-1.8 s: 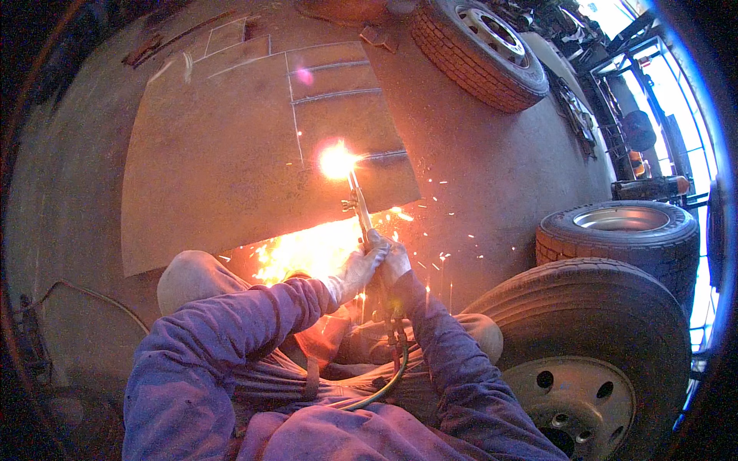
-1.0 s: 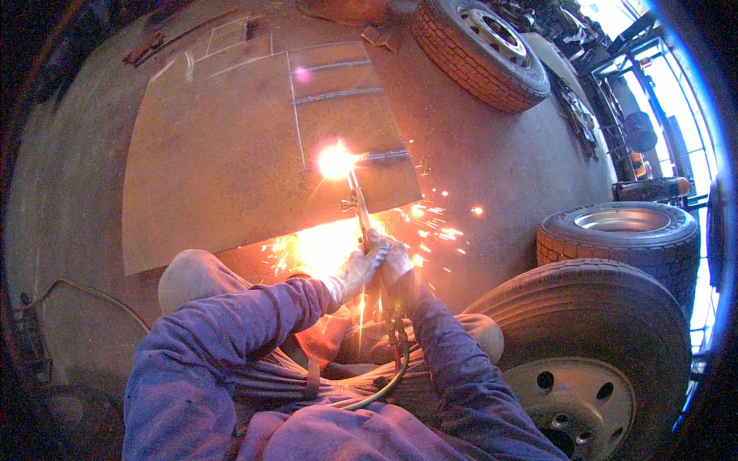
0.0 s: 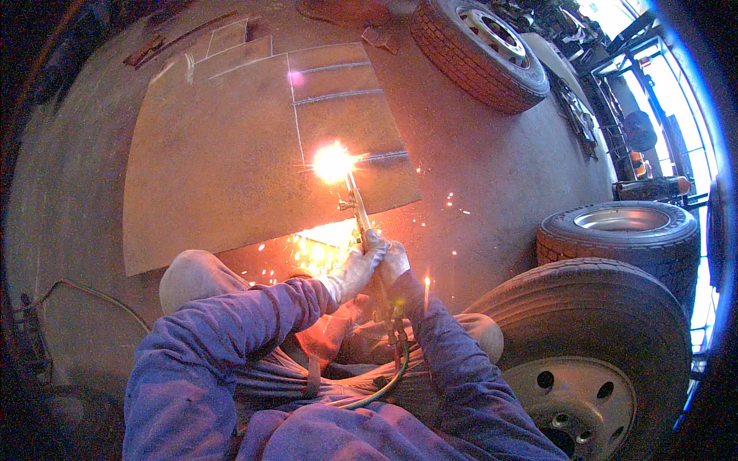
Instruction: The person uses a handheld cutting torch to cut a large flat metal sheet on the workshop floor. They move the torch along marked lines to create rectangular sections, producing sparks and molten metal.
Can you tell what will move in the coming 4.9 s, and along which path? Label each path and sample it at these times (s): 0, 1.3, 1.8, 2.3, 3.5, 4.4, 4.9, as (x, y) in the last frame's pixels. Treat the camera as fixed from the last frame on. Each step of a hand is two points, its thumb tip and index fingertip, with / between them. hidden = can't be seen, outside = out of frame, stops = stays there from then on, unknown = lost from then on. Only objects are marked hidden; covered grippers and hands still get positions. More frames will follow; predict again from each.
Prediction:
brass cutting torch: (361, 216) (358, 216) (358, 215) (357, 216) (355, 217) (354, 218) (341, 216)
left hand: (385, 248)/(382, 252) (383, 244)/(381, 250) (381, 244)/(381, 250) (378, 245)/(379, 253) (378, 244)/(378, 249) (378, 243)/(379, 251) (371, 247)/(366, 251)
right hand: (372, 231)/(365, 244) (369, 233)/(360, 241) (368, 232)/(360, 242) (368, 232)/(359, 241) (365, 231)/(359, 242) (364, 233)/(354, 241) (355, 230)/(347, 245)

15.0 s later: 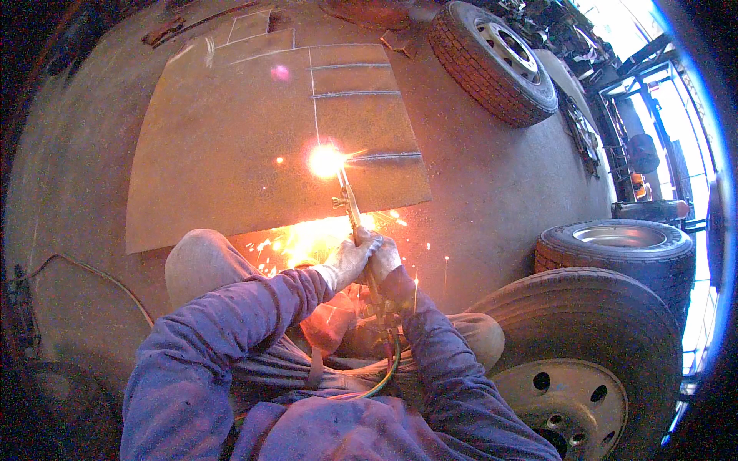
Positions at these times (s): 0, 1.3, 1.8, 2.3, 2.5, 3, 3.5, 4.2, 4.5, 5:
brass cutting torch: (353, 211) (351, 213) (350, 214) (349, 213) (349, 213) (348, 213) (348, 212) (349, 208) (349, 207) (497, 171)
left hand: (376, 239)/(371, 242) (375, 239)/(370, 245) (375, 239)/(374, 244) (375, 238)/(372, 243) (375, 236)/(373, 240) (372, 236)/(370, 242) (372, 237)/(372, 242) (373, 234)/(374, 240) (376, 233)/(376, 238) (412, 265)/(410, 230)
right hand: (362, 228)/(356, 235) (360, 227)/(354, 239) (360, 226)/(353, 237) (357, 227)/(353, 237) (358, 225)/(353, 235) (357, 226)/(351, 239) (357, 226)/(348, 234) (358, 222)/(350, 233) (360, 220)/(353, 232) (476, 199)/(472, 188)

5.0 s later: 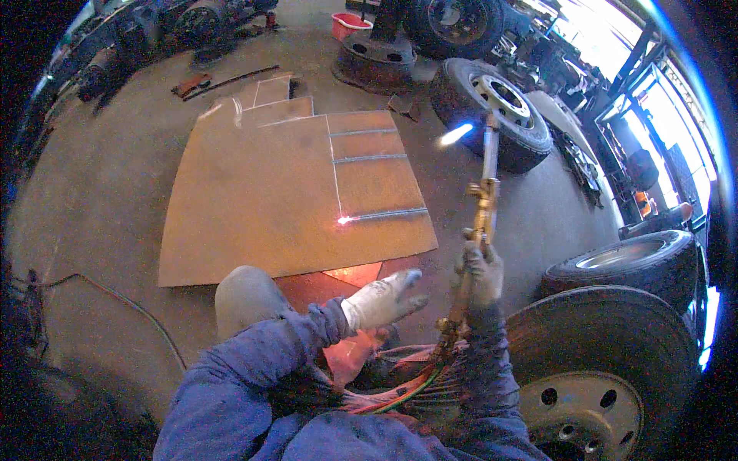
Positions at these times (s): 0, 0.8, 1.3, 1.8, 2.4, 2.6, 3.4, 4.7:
brass cutting torch: (483, 219) (504, 236) (491, 224) (567, 113) outside outside hidden hidden
red leather welding glove: (352, 355) (357, 332) (335, 325) (237, 251) (137, 448) (129, 419) hidden (98, 152)
red and green gas hose: (409, 395) (385, 397) (406, 371) (320, 375) (24, 262) hidden hidden hidden
left hand: (420, 303)/(417, 275) (365, 353)/(364, 344) (367, 342)/(361, 338) (204, 261)/(199, 272) (121, 435)/(130, 441) (105, 409)/(120, 416) unknown
right hand: (467, 244)/(465, 236) (491, 245)/(491, 245) (478, 231)/(476, 234) (541, 100)/(551, 130) outside outside unknown

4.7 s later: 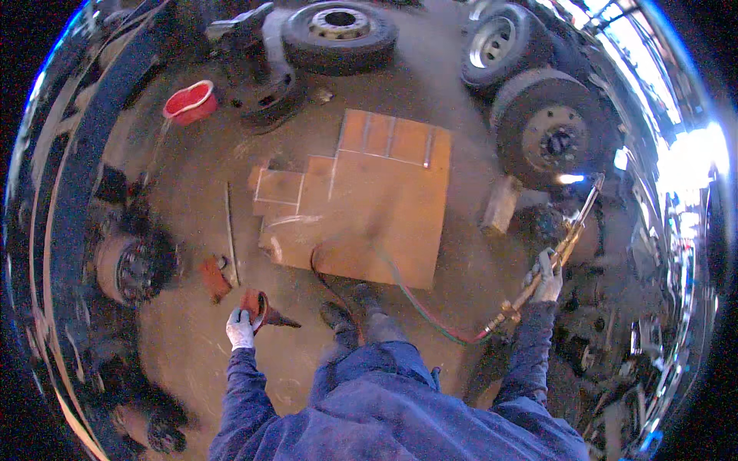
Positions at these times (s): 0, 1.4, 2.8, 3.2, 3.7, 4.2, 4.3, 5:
brass cutting torch: (565, 249) (569, 330) (602, 195) (607, 151) (587, 94) (572, 74) (568, 71) (568, 85)
red leather welding glove: (264, 312) (402, 215) stops
red and green gas hose: (432, 322) (416, 342) (569, 248) (569, 192) (558, 145) (545, 132) (543, 128) (521, 198)
left hand: (247, 312)/(245, 311) (351, 274)/(347, 274) (566, 243)/(560, 249) (472, 180)/(463, 186) (399, 211)/(396, 222) (422, 243)/(416, 253) (427, 239)/(420, 248) (460, 317)/(453, 320)
right hand: (544, 254)/(546, 251) (548, 344)/(562, 336) (600, 192)/(594, 191) (601, 149)/(596, 149) (580, 95)/(576, 94) (566, 77)/(561, 76) (562, 73)/(558, 73) (563, 94)/(559, 92)

